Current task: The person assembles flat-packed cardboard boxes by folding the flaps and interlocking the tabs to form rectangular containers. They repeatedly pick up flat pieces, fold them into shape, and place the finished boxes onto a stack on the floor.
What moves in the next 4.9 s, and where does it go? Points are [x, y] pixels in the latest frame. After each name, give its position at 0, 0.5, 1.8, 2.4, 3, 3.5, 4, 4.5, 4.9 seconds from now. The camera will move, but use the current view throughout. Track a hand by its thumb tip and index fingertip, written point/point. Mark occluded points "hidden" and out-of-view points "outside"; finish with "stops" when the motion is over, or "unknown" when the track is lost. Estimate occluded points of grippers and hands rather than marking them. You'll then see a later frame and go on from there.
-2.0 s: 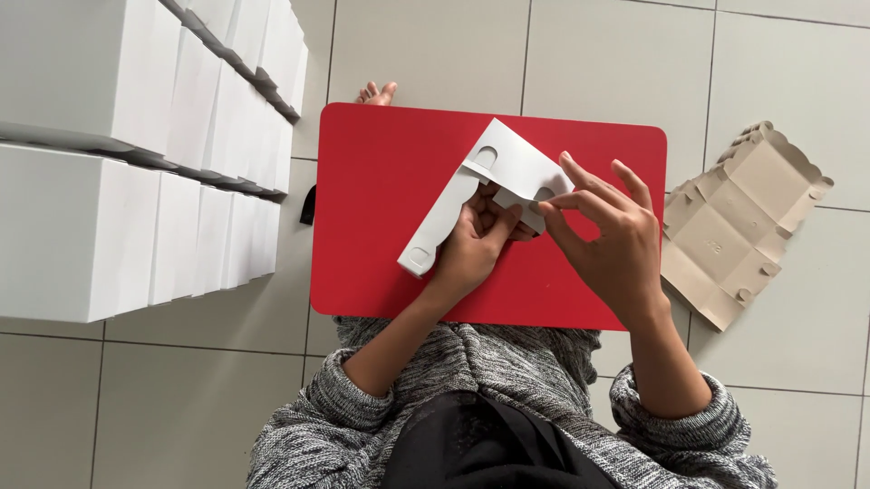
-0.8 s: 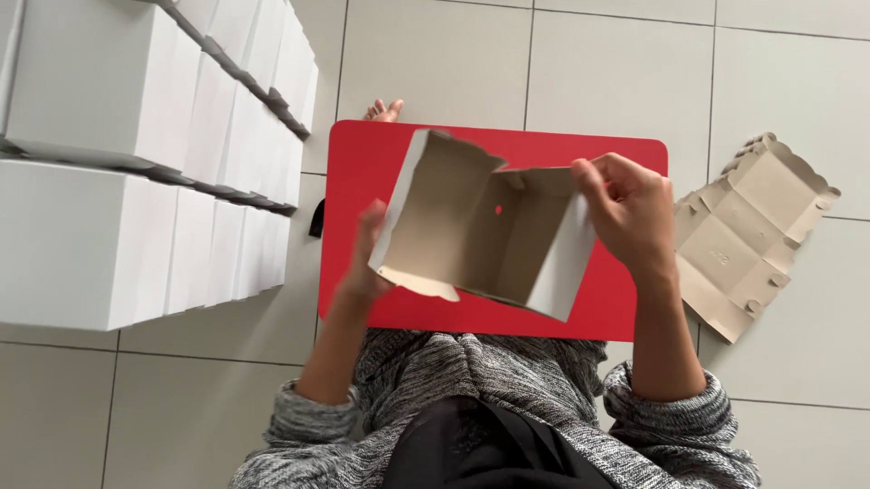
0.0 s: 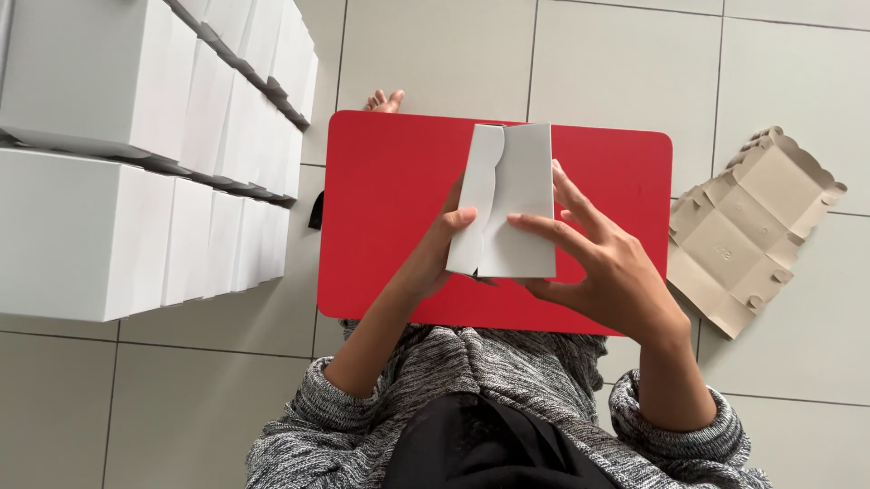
white cardboard box with scalloped lid: [506, 201] [504, 194] [470, 183] [444, 201] [432, 172] [621, 135] [707, 177] [703, 189] [701, 187]
left hand: [473, 208]/[493, 172] [485, 211]/[464, 142] [496, 249]/[490, 154] [478, 236]/[462, 169] [440, 260]/[325, 200] [613, 204]/[547, 120] [657, 245]/[688, 158] [649, 264]/[663, 221] [640, 266]/[644, 230]
right hand: [524, 279]/[517, 220] [504, 284]/[531, 185] [538, 209]/[535, 188] [494, 194]/[487, 165] [527, 141]/[506, 123] [704, 144]/[677, 119] [784, 205]/[761, 176] [794, 212]/[772, 181] [798, 218]/[772, 187]

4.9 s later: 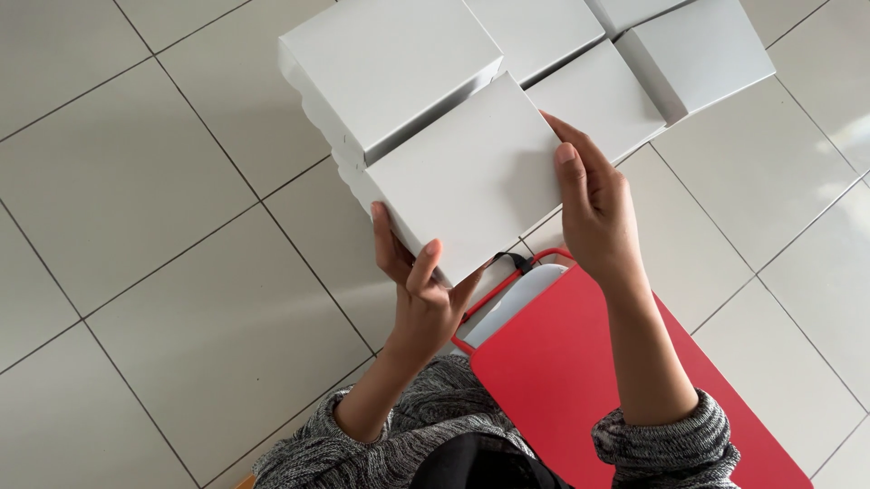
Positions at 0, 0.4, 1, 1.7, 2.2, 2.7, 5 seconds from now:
white cardboard box with scalloped lid: [466, 177] [460, 182] outside stops
white and brown foldable cardboard box: [462, 293] [462, 293] [462, 293] [462, 293] [462, 293] [704, 76] [471, 276]
left hand: [487, 261]/[438, 252] [481, 256]/[430, 249] [469, 250]/[387, 245] [414, 293]/[363, 323] [544, 166]/[555, 160] [584, 197]/[611, 170] [591, 143]/[566, 120]
right hand: [567, 152]/[541, 125] [565, 160]/[539, 135] [743, 259]/[690, 225] [675, 187]/[695, 169] [621, 218]/[642, 168] [630, 213]/[634, 173] [786, 208]/[780, 207]

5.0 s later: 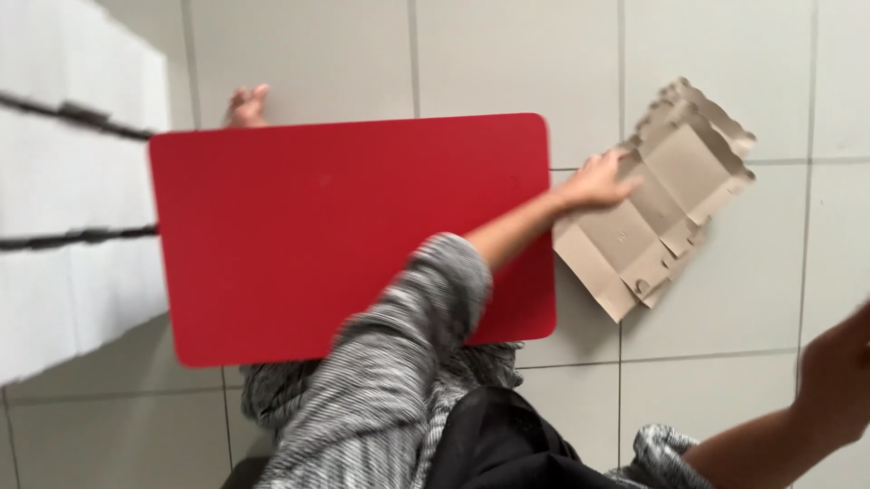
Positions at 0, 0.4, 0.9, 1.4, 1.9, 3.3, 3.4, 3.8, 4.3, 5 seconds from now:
white and brown foldable cardboard box: [650, 211] [323, 223] [268, 227] [302, 217] [303, 240] [278, 233] [284, 233] [287, 245] [309, 240] [261, 208]
left hand: [641, 182]/[625, 151] [241, 57]/[302, 55] [362, 309]/[380, 286] [364, 286]/[357, 237] [355, 349]/[342, 276] [337, 230]/[331, 183] [338, 232]/[336, 186] [351, 232]/[320, 170] [352, 196]/[332, 152] [247, 142]/[206, 134]
right hand: [814, 310]/[810, 306] [467, 289]/[443, 278] [420, 247]/[409, 243] [433, 264]/[438, 226] [416, 333]/[428, 270] [363, 230]/[349, 186] [344, 198]/[329, 153] [341, 190]/[336, 159] [359, 193]/[350, 155] [425, 160]/[436, 146]

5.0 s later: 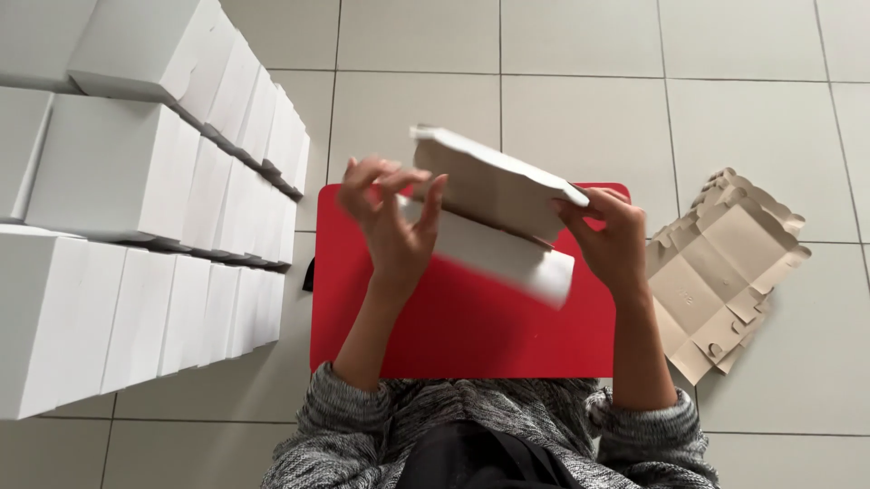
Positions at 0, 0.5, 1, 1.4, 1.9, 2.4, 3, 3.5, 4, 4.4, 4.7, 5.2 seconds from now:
white and brown foldable cardboard box: [489, 215] [461, 250] [463, 245] [463, 243] [462, 255] [494, 274] [505, 249] [506, 245] [513, 234] [503, 234] [498, 232] [494, 232]
left hand: [444, 183]/[424, 175] [547, 282]/[530, 265] [512, 275]/[520, 279] [512, 293]/[519, 274] [486, 282]/[482, 295] [456, 320]/[439, 233] [510, 315]/[494, 274] [520, 321]/[508, 272] [526, 322]/[524, 311] [470, 378]/[461, 294] [525, 349]/[514, 278] [493, 299]/[507, 277]
right hand: [549, 208]/[560, 198] [535, 255]/[537, 257] [534, 280]/[535, 288] [528, 283]/[532, 293] [558, 273]/[571, 250] [541, 250]/[540, 245] [535, 276]/[538, 285] [536, 273]/[539, 284] [542, 317]/[546, 250] [475, 335]/[473, 289] [613, 261]/[641, 236] [607, 235]/[614, 211]

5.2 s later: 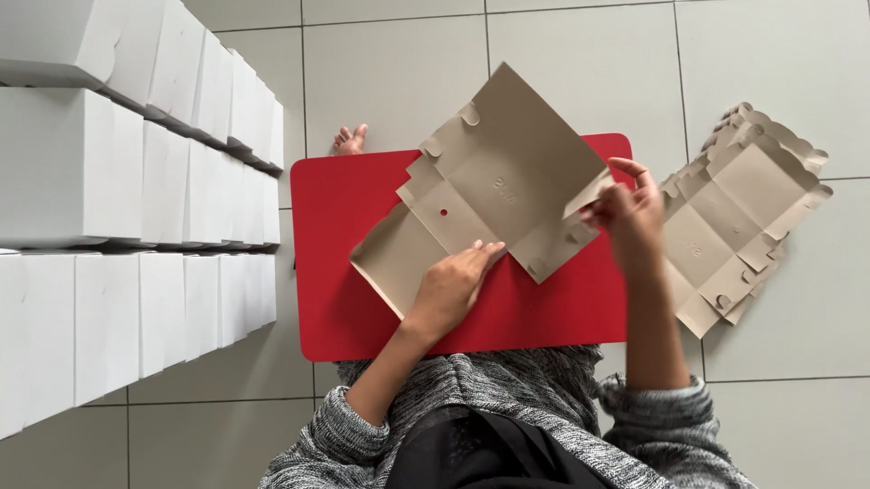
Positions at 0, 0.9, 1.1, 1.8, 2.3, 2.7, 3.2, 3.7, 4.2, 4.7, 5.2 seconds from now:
white and brown foldable cardboard box: [483, 197] [446, 213] [455, 218] [447, 205] [456, 212] [486, 226] [441, 248] [449, 230] [453, 237] [452, 185] [477, 231]
left hand: [485, 269]/[499, 245] [467, 258]/[472, 256] [471, 250]/[477, 264] [486, 266]/[502, 270] [514, 291]/[493, 232] [537, 303]/[507, 236] [481, 269]/[480, 261] [478, 258]/[482, 247] [484, 291]/[483, 248] [488, 260]/[502, 248] [533, 301]/[545, 249]
right hand: [606, 192]/[613, 164] [530, 272]/[549, 281] [516, 281]/[532, 268] [511, 262]/[525, 272] [486, 266]/[497, 244] [503, 237]/[563, 189] [491, 276]/[505, 262] [489, 259]/[500, 263] [490, 277]/[490, 273] [603, 291]/[549, 211] [575, 266]/[551, 202]

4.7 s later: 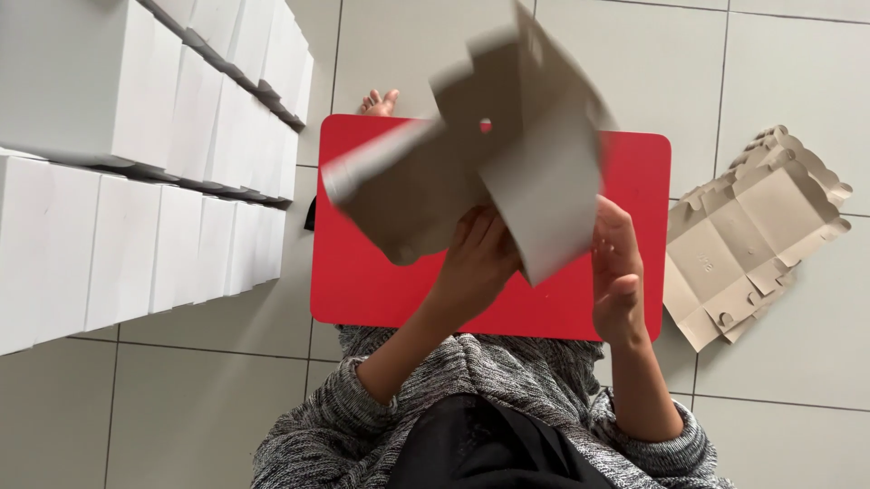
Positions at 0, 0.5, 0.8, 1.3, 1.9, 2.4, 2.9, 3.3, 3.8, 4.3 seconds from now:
white and brown foldable cardboard box: [489, 163] [517, 212] [518, 216] [521, 216] [502, 221] [493, 227] [496, 225] [514, 215] [502, 220] [512, 201]
left hand: [514, 245]/[532, 233] [563, 291]/[582, 240] [522, 241]/[526, 280] [510, 194]/[517, 200] [506, 208]/[516, 202] [502, 212]/[517, 205] [512, 214]/[526, 212] [543, 262]/[544, 233] [523, 254]/[524, 251] [529, 238]/[527, 211]
right hand: [642, 288]/[590, 201] [620, 259]/[597, 193] [590, 224]/[602, 180] [588, 219]/[589, 180] [517, 221]/[536, 204] [518, 217]/[525, 219] [514, 219]/[511, 212] [528, 219]/[537, 187] [528, 250]/[542, 208] [555, 230]/[563, 243]

